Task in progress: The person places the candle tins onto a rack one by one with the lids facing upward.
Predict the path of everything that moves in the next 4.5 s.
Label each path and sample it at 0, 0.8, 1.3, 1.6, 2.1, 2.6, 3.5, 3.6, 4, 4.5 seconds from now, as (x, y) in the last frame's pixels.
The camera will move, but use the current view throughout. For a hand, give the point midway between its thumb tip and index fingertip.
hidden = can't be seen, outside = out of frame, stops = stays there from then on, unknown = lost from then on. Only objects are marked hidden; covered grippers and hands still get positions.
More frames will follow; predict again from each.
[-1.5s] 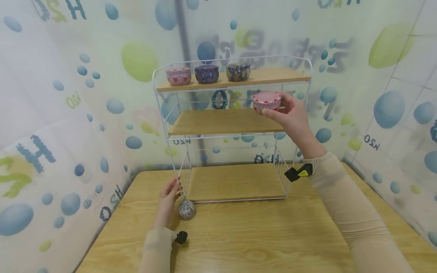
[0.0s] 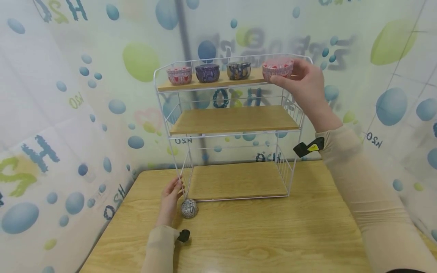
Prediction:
pink heart-patterned candle tin: (277, 70) (275, 63) (273, 63) (272, 65) (271, 67) (270, 68) stops
right hand: (272, 69) (270, 62) (269, 62) (267, 63) (264, 68) (263, 72) (263, 72) (265, 72) (277, 59) (271, 83)

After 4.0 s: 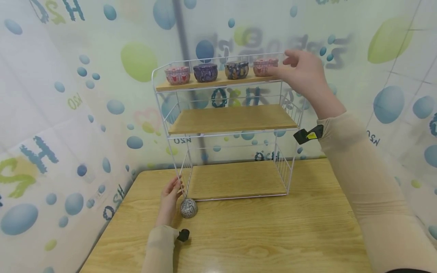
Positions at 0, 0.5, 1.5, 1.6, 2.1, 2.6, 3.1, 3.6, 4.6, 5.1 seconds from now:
right hand: (274, 58) (268, 82) (252, 125) (251, 127) (240, 143) (222, 166) (205, 187) (198, 195) (186, 203) (183, 206)

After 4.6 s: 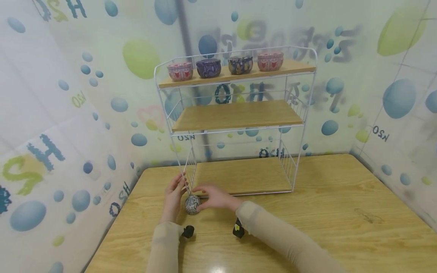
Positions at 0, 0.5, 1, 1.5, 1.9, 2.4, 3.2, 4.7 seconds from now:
right hand: (190, 200) (187, 203) (186, 206) (186, 206) (186, 206) (187, 208) (187, 209) (192, 208)

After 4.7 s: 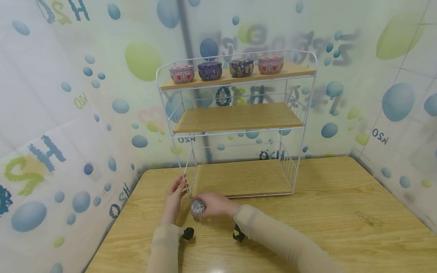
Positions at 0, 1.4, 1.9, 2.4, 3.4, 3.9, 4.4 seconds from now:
black-and-white patterned candle tin: (198, 208) (206, 201) (211, 198) (218, 193) (227, 188) (229, 185) (231, 182)
right hand: (192, 210) (201, 204) (205, 199) (211, 195) (221, 190) (223, 187) (226, 183)

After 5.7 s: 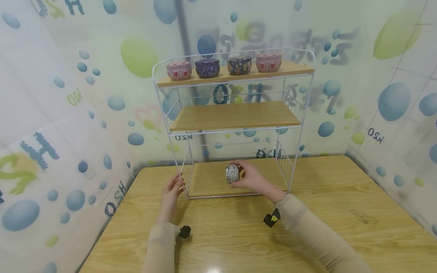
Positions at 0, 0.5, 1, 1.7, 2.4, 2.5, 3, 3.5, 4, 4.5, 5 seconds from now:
black-and-white patterned candle tin: (233, 174) (235, 173) (236, 173) (237, 172) (237, 171) (237, 170) (241, 164) (242, 158) (245, 151) (248, 147) (251, 142)
right hand: (225, 175) (228, 173) (229, 173) (230, 173) (231, 171) (231, 171) (235, 165) (236, 159) (238, 153) (242, 148) (246, 143)

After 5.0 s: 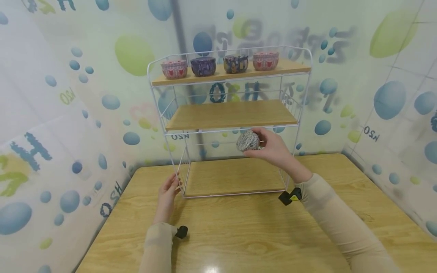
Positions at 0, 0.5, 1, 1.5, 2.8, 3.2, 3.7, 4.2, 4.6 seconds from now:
black-and-white patterned candle tin: (248, 142) (252, 135) (257, 130) (261, 125) (281, 94) (290, 84) (297, 75) (302, 64) (303, 60)
right hand: (243, 142) (248, 136) (252, 130) (256, 125) (276, 95) (285, 85) (291, 76) (296, 67) (298, 60)

